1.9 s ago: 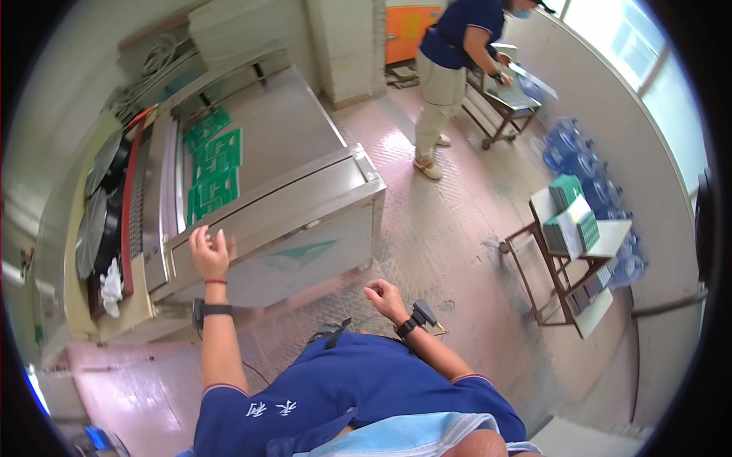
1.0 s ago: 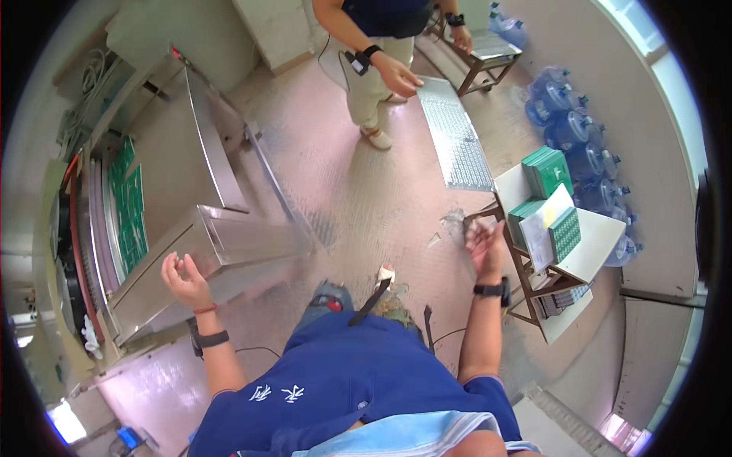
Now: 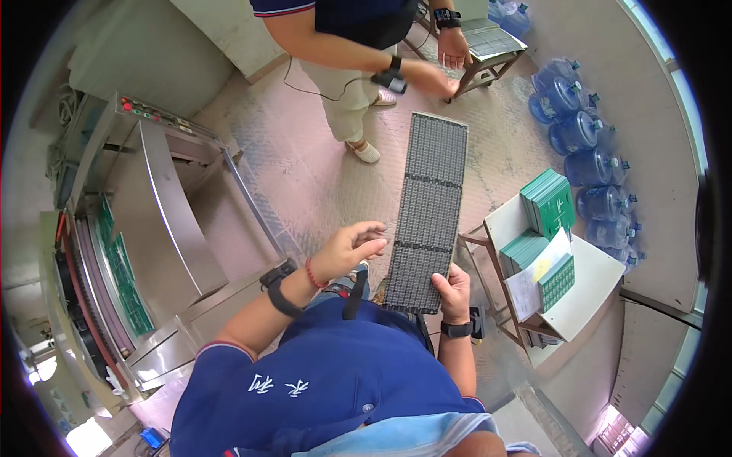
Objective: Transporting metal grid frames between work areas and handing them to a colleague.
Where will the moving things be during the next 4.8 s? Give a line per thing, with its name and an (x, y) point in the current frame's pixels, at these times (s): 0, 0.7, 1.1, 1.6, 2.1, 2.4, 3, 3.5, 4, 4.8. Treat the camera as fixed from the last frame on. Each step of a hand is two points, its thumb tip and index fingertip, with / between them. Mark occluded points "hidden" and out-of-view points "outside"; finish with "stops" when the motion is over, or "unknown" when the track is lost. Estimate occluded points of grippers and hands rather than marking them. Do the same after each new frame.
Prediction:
narrow dark grid panel: (428, 213) (469, 174) (472, 177) (488, 190) (507, 199) (516, 199) (552, 259) (531, 259) (544, 230) (545, 209)
left hand: (380, 242)/(387, 231) (424, 207)/(425, 213) (424, 207)/(427, 211) (426, 212)/(428, 217) (440, 213)/(441, 218) (446, 214)/(445, 219) (460, 216)/(469, 218) (463, 202)/(476, 192) (477, 220)/(478, 224) (476, 221)/(475, 222)
right hand: (435, 276)/(430, 265) (455, 246)/(448, 240) (461, 245)/(456, 245) (464, 252)/(460, 252) (468, 256)/(464, 258) (468, 259)/(464, 261) (508, 267)/(494, 257) (490, 258)/(483, 258) (500, 252)/(494, 253) (505, 246)/(501, 245)

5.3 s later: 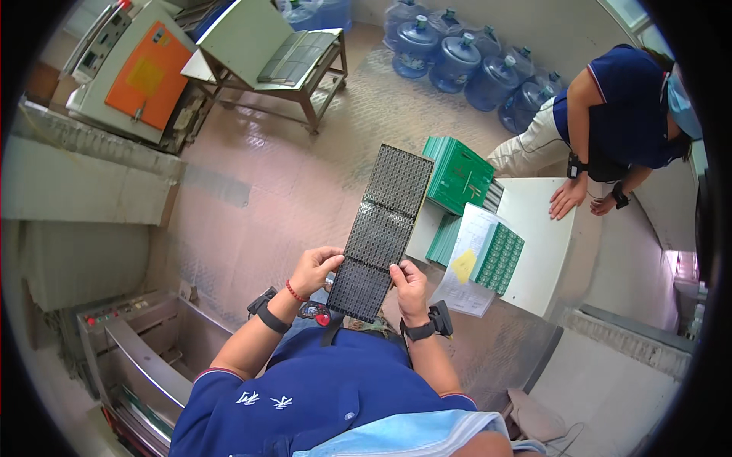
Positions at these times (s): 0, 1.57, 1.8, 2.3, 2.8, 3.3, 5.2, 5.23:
narrow dark grid panel: (380, 234) (400, 172) (388, 161) (311, 115) (290, 95) (369, 91) (336, 99) (335, 99)
left hand: (342, 258)/(347, 255) (354, 169)/(361, 171) (341, 157)/(350, 161) (281, 107)/(286, 109) (269, 88)/(275, 90) (345, 76)/(349, 79) (308, 91)/(313, 93) (307, 92)/(312, 93)
right hand: (394, 266)/(391, 269) (393, 231)/(392, 229) (392, 223)/(390, 223) (347, 176)/(346, 179) (341, 158)/(340, 160) (376, 190)/(375, 190) (322, 195)/(324, 195) (321, 194)/(322, 195)

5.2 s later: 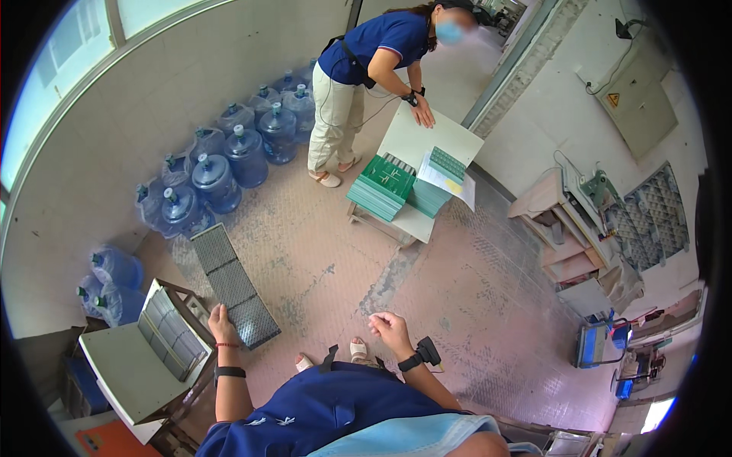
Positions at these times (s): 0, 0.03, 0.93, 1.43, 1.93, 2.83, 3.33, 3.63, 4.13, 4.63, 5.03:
narrow dark grid panel: (232, 286) (232, 287) (226, 335) (213, 356) (151, 375) (156, 378) stops
left hand: (223, 306)/(225, 303) (222, 307)/(225, 304) (211, 353)/(216, 350) (198, 378)/(202, 376) (160, 404)/(164, 411) (239, 410)/(242, 412) (257, 423)/(260, 426) (252, 420)/(256, 423) (256, 433)/(260, 435) (249, 448)/(252, 449) outside
right hand: (374, 318)/(372, 318) (373, 320)/(371, 320) (344, 355)/(342, 354) (335, 356)/(333, 357) (325, 373)/(325, 373) (308, 392)/(308, 391) (311, 397)/(311, 396) (306, 399)/(307, 398) (296, 392)/(297, 391) (287, 380)/(288, 380) (262, 377)/(263, 377)

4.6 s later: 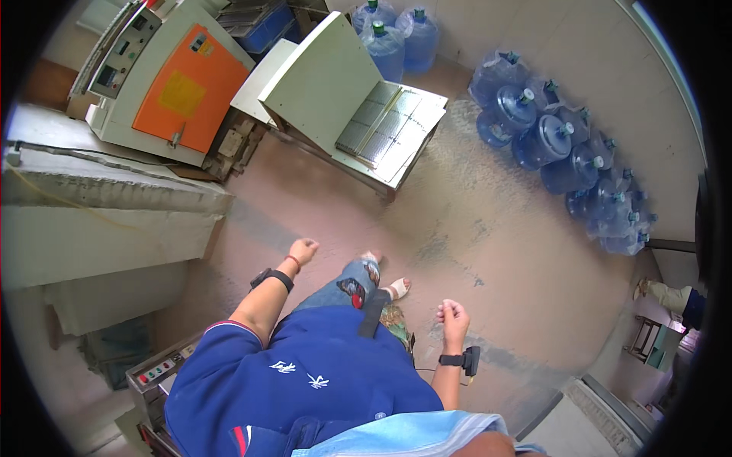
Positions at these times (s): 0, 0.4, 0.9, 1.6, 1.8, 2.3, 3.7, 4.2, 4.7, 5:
stack of narrow grid panels: (371, 121) (371, 121) (371, 121) (369, 122) (368, 120) (368, 115) (310, 99) (307, 101) (347, 110) (425, 148)
stack of wide grid panels: (406, 137) (406, 137) (406, 137) (406, 137) (406, 137) (406, 137) (386, 127) (373, 120) (410, 126) (487, 165)
left hand: (314, 242)/(312, 244) (242, 121)/(241, 119) (291, 87)/(280, 68) (288, 94)/(279, 71) (287, 95)/(280, 71) (289, 91)/(283, 68) (301, 115)/(307, 117) (297, 117)/(304, 119) (338, 112)/(344, 115) (417, 144)/(428, 150)
right hand: (445, 304)/(442, 303) (439, 270)/(436, 271) (363, 158)/(365, 161) (357, 151)/(371, 161) (354, 146)/(368, 158) (356, 138)/(361, 142) (391, 148)/(409, 162) (376, 132)/(386, 136) (412, 148)/(420, 147) (474, 203)/(483, 197)

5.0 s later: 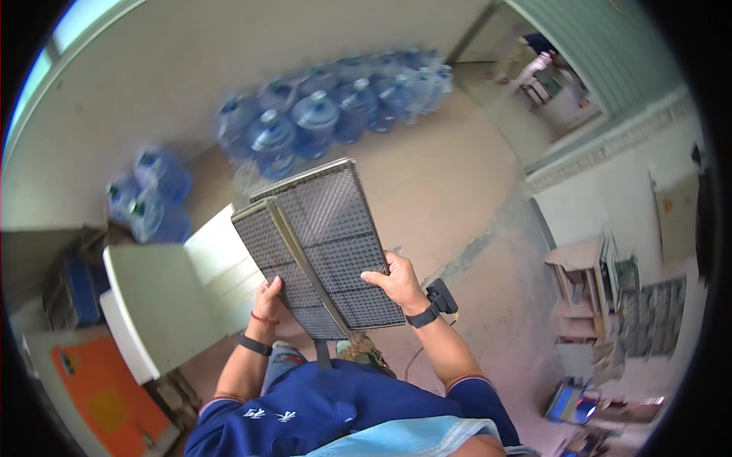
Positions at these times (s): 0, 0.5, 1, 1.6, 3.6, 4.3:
stack of narrow grid panels: (288, 270) (442, 190) (498, 98) (497, 68) (500, 50) (510, 35)
stack of wide grid panels: (343, 243) (469, 180) (510, 105) (502, 68) (508, 54) (505, 33)
left hand: (282, 277)/(290, 266) (439, 186)/(446, 186) (498, 95)/(497, 96) (494, 61)/(494, 65) (498, 47)/(499, 49) (508, 31)/(509, 32)
right hand: (366, 272)/(365, 259) (510, 188)/(502, 185) (565, 181)/(559, 183) (562, 108)/(559, 109) (593, 55)/(597, 56) (564, 99)/(563, 100)

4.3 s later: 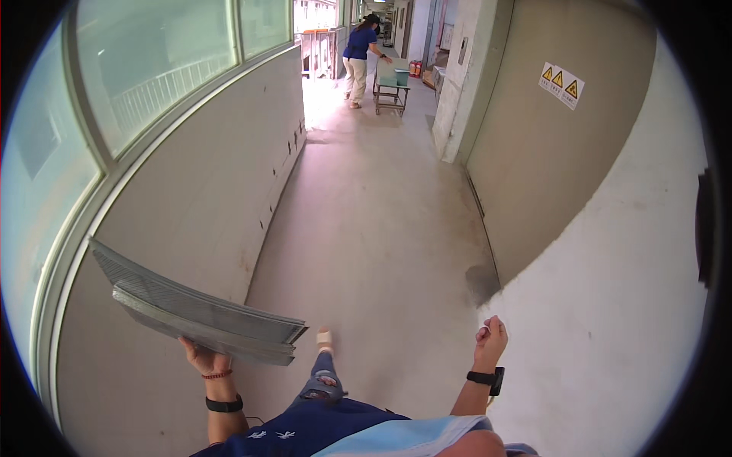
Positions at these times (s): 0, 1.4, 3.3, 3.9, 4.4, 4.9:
stack of narrow grid panels: (200, 331) (297, 103) (358, 62) (374, 67) (390, 75) (388, 79)
stack of wide grid panels: (200, 300) (293, 95) (358, 62) (378, 63) (394, 72) (392, 76)
left hand: (180, 339)/(190, 317) (293, 100)/(291, 100) (358, 62)/(357, 61) (372, 67)/(374, 67) (388, 74)/(390, 74) (387, 77)/(387, 79)
right hand: (497, 318)/(492, 321) (431, 146)/(429, 148) (414, 119)/(414, 119) (410, 99)/(410, 100) (420, 107)/(419, 107) (417, 100)/(417, 99)

